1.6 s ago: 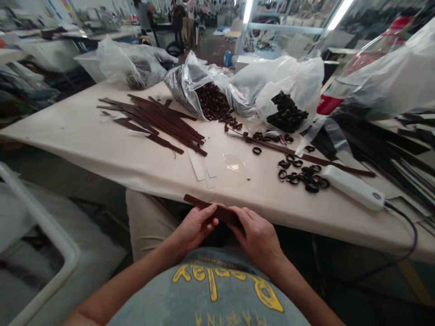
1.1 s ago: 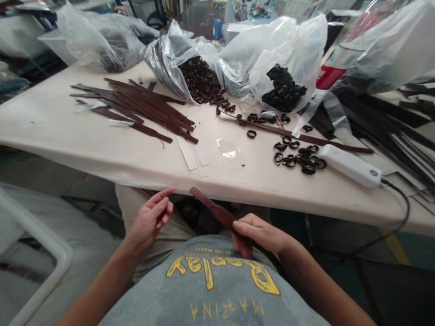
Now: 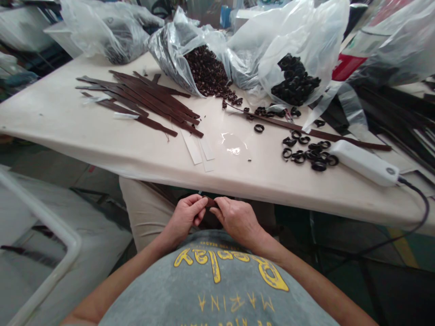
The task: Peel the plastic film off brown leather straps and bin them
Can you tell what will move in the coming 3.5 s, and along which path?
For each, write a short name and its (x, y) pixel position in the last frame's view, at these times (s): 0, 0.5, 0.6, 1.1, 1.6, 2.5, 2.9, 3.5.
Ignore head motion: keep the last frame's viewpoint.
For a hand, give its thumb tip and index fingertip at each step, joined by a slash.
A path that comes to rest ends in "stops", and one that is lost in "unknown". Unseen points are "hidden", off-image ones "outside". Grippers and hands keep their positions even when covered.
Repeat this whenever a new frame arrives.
left hand: (209, 199)/(203, 211) (193, 188)/(205, 193) (192, 189)/(206, 192) (203, 200)/(212, 196) (207, 202)/(209, 199) (210, 203)/(211, 207) (216, 215)/(216, 211) (207, 205)/(211, 203)
right hand: (211, 208)/(216, 209) (215, 216)/(222, 223) (213, 220)/(221, 228) (215, 215)/(217, 221) (216, 215)/(223, 225) (216, 220)/(222, 224) (217, 220)/(221, 226) (220, 220)/(219, 222)

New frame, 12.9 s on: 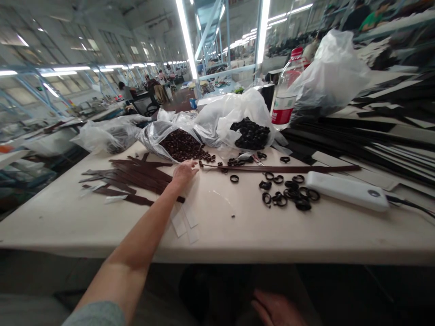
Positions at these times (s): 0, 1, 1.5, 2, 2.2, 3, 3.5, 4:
brown leather strap: hidden hidden hidden hidden (244, 280) (230, 298) (229, 310) (225, 305)
small brown keeper loop: hidden hidden hidden (190, 191) (194, 241) (222, 286) (222, 289) (212, 293)
left hand: (197, 171)/(199, 167) (190, 186)/(193, 180) (207, 165)/(205, 165) (189, 192)/(190, 187) (191, 241)/(194, 233) (220, 276)/(220, 274) (227, 297)/(233, 280) (208, 286)/(216, 285)

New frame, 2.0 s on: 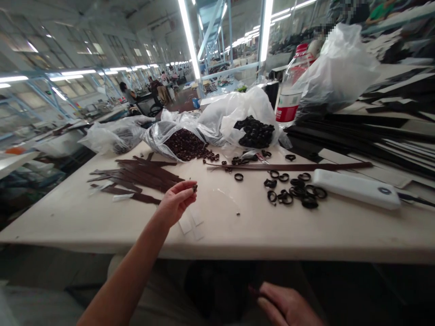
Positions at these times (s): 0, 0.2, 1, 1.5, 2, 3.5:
brown leather strap: hidden (250, 274) (236, 291) (235, 303) (231, 298) (236, 310)
small brown keeper loop: (195, 188) (200, 236) (228, 280) (228, 283) (218, 287) hidden
left hand: (194, 189)/(195, 184) (197, 236)/(200, 228) (226, 270)/(225, 269) (234, 291)/(239, 275) (215, 280)/(222, 279) (224, 301)/(231, 291)

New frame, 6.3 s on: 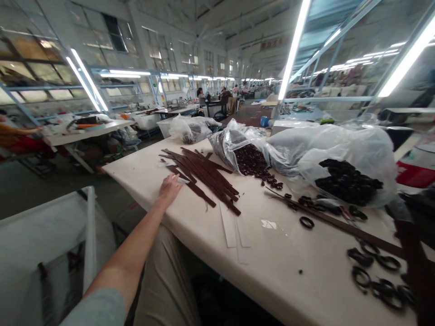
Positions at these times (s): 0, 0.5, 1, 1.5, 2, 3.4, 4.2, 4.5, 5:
brown leather strap: hidden hidden hidden (240, 297) (253, 318) outside outside outside outside
clear plastic sleeve: (182, 180) (187, 189) (190, 247) (198, 275) (210, 281) (220, 255) (233, 260) (236, 266) (241, 271)
left hand: (180, 183)/(180, 176) (184, 189)/(188, 188) (191, 268)/(199, 265) (205, 300)/(205, 303) (206, 296)/(212, 285) (223, 253)/(226, 258) (243, 286)/(253, 290) (246, 292)/(260, 302) (251, 304)/(263, 312)

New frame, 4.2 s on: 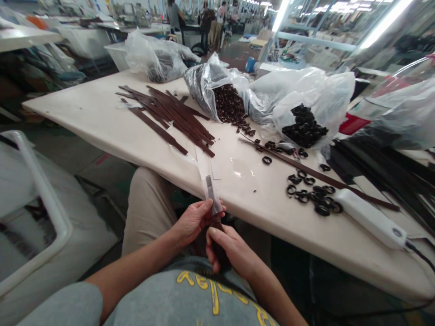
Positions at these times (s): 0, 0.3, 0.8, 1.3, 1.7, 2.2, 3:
brown leather strap: (217, 235) (220, 240) (220, 240) (219, 220) (216, 224) (218, 227) (219, 225)
clear plastic sleeve: (207, 177) (208, 181) (212, 184) (200, 188) (185, 178) (202, 204) (211, 213)
left hand: (213, 201)/(221, 204) (216, 204)/(225, 210) (218, 210)/(226, 215) (215, 212)/(221, 215) (202, 202)/(210, 205) (215, 216)/(219, 217) (212, 210)/(217, 212)
right hand: (208, 229)/(209, 245) (209, 228)/(209, 243) (209, 220)/(205, 232) (222, 230)/(224, 242) (228, 243)/(231, 258) (228, 246)/(228, 258) (231, 249)/(232, 260)

